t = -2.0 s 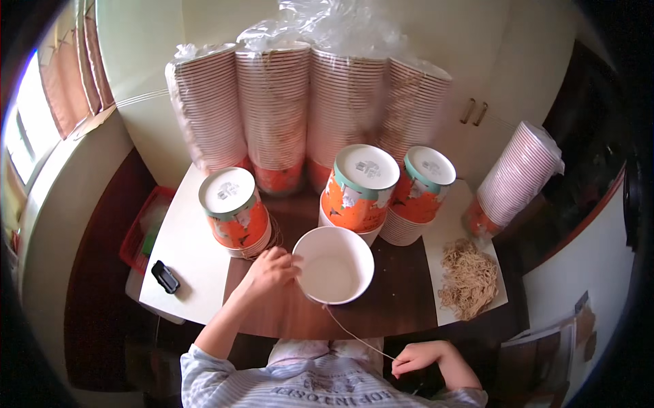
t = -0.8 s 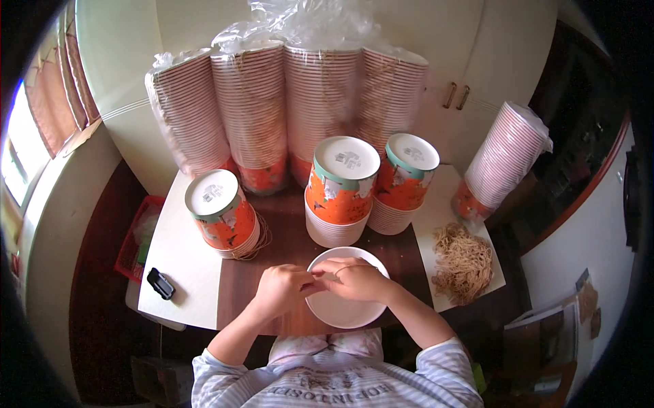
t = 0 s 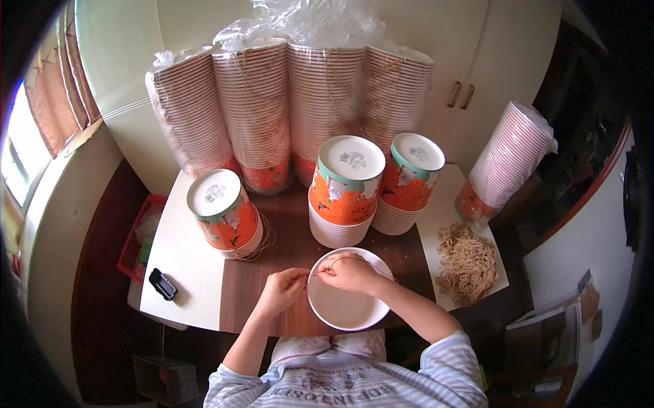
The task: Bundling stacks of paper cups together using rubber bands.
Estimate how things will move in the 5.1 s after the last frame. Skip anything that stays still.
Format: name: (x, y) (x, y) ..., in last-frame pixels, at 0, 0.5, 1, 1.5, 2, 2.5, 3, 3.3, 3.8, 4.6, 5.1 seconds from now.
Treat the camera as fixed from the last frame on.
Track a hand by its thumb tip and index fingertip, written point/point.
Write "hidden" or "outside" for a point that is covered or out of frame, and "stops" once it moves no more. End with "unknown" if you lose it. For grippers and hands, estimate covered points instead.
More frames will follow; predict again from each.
orange paper bucket cup: (350, 292) (351, 291) (355, 289) (355, 289) (352, 296) (354, 281) (353, 269) stops
piece of twine: (329, 261) (329, 262) (325, 264) (341, 275) (345, 276) (338, 254) (332, 278) (333, 295) (326, 290) (343, 290) (338, 293)
left hand: (302, 278)/(309, 272) (306, 280)/(311, 270) (306, 288)/(309, 281) (287, 302)/(286, 305) (324, 291)/(325, 279) (336, 281)/(333, 273) (328, 279)/(328, 277) (318, 286)/(317, 287) (324, 302)/(319, 289) (325, 312)/(320, 303) (316, 305)/(319, 296)
right hand: (322, 275)/(321, 272) (319, 275)/(319, 272) (320, 282)/(317, 278) (341, 295)/(328, 263) (345, 283)/(334, 257) (334, 254)/(326, 249) (337, 277)/(336, 274) (345, 302)/(347, 301) (330, 306)/(329, 287) (330, 298)/(335, 284) (332, 301)/(335, 286)

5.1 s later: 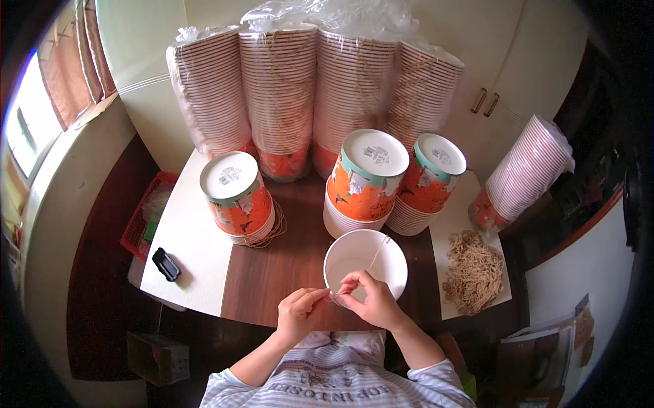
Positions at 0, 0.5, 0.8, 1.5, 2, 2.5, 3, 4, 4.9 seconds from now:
piece of twine: (347, 290) (347, 289) (348, 290) (376, 265) stops
left hand: (323, 300)/(327, 290) (333, 300)/(335, 288) (331, 300)/(331, 291) (332, 296)/(336, 296) (333, 303)/(335, 293) (334, 291)/(331, 289) (330, 294)/(330, 292) (333, 297)/(338, 302) (327, 293)/(329, 288)
right hand: (340, 297)/(346, 282) (342, 296)/(346, 282) (343, 295)/(346, 284) (340, 301)/(342, 295) (345, 291)/(347, 287) (345, 289)/(346, 287) (344, 288)/(345, 285) (342, 301)/(345, 299) (341, 292)/(343, 288)

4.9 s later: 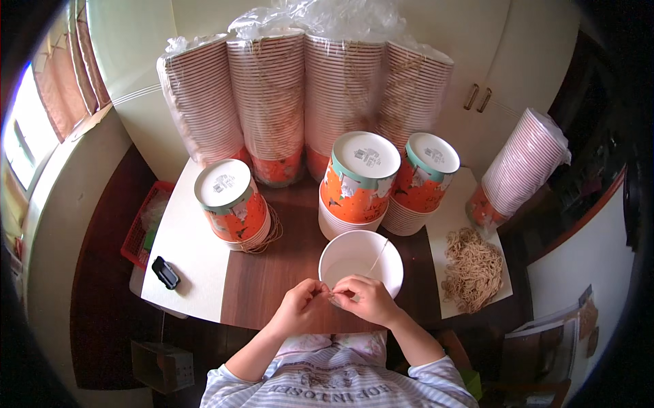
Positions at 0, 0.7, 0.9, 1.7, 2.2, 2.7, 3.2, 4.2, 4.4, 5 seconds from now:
orange paper bucket cup: (361, 268) (361, 268) (361, 268) (361, 268) (361, 268) (361, 268) (361, 268) (361, 268) (353, 280) (349, 270)
piece of twine: (372, 267) (371, 267) (373, 265) (374, 269) (375, 268) (378, 270) (340, 294) (345, 311) (362, 306) (365, 299)
left hand: (324, 296)/(326, 291) (326, 290)/(330, 293) (325, 294)/(331, 294) (317, 286)/(316, 287) (318, 282)/(315, 284) (325, 291)/(323, 280) (334, 300)/(330, 293) (322, 311)/(319, 308) (318, 313)/(317, 311) (322, 313)/(327, 309)
right hand: (338, 295)/(339, 291) (335, 300)/(337, 293) (336, 294)/(340, 290) (339, 291)/(341, 287) (342, 290)/(346, 290) (343, 290)/(347, 288) (340, 291)/(343, 279) (352, 316)/(355, 306) (327, 349)/(326, 339) (331, 334)/(328, 329)

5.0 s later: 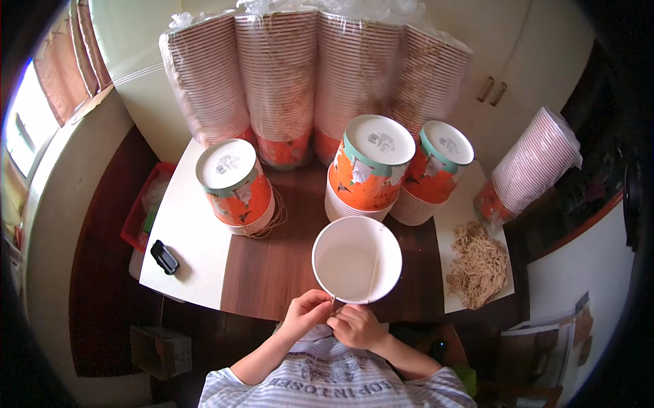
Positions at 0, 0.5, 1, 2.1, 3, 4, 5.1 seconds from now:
orange paper bucket cup: (357, 260) (348, 257) (347, 259) (345, 250) (346, 256) (211, 165) (236, 177)
piece of twine: (370, 290) (370, 282) (375, 279) (363, 268) (362, 288) (258, 205) (272, 229)
left hand: (326, 303)/(330, 299) (330, 308)/(334, 306) (330, 308)/(334, 307) (334, 288)/(337, 291) (305, 281)/(308, 282) (185, 180)/(190, 180) (213, 199)/(217, 206)
right hand: (333, 325)/(331, 321) (335, 321)/(335, 316) (338, 316)/(342, 317) (338, 321)/(342, 325) (364, 296)/(368, 285) (277, 159)/(272, 164) (273, 179)/(270, 174)

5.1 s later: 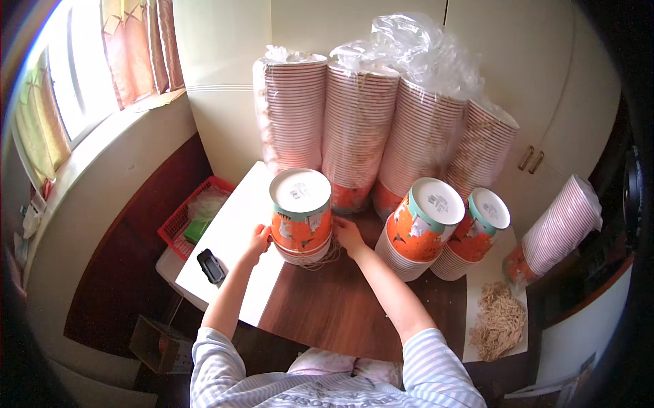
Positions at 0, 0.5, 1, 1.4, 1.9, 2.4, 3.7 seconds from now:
orange paper bucket cup: (425, 219) (425, 219) (425, 219) (425, 219) (423, 219) (422, 216) (433, 294)
left hand: (269, 225)/(271, 233) (269, 229)/(272, 236) (270, 229)/(272, 236) (265, 234)/(265, 240) (331, 299)/(330, 293) (384, 278)/(395, 258) (389, 314)/(396, 299)
right hand: (330, 220)/(326, 214) (328, 225)/(325, 218) (329, 225)/(327, 219) (331, 234)/(333, 222) (428, 224)/(434, 219) (430, 212)/(435, 215) (480, 305)/(480, 292)

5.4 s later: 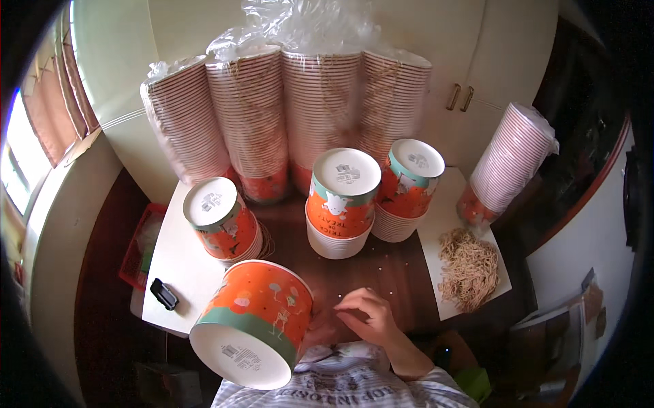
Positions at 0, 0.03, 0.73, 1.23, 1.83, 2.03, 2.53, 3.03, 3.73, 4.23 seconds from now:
orange paper bucket cup: (252, 323) (252, 324) (259, 322) (321, 315) (340, 303) (348, 305) stops
piece of twine: hidden hidden hidden hidden (443, 252) (438, 248) (406, 266) (366, 274) (330, 294) (314, 285)
left hand: (311, 287)/(313, 288) (309, 288)/(311, 289) (293, 299)/(294, 300) (280, 301)/(278, 300) (305, 305)/(296, 301) (313, 305)/(302, 303) (325, 293)/(329, 283) (363, 298)/(364, 288) (324, 302)/(322, 297) (300, 302)/(303, 294)
right hand: (342, 316)/(343, 311) (338, 313)/(338, 308) (332, 304)/(330, 298) (440, 269)/(439, 262) (442, 255)/(443, 256) (439, 245)/(438, 247) (425, 242)/(419, 241) (394, 244)/(384, 247) (334, 300)/(332, 291) (322, 301)/(320, 300)

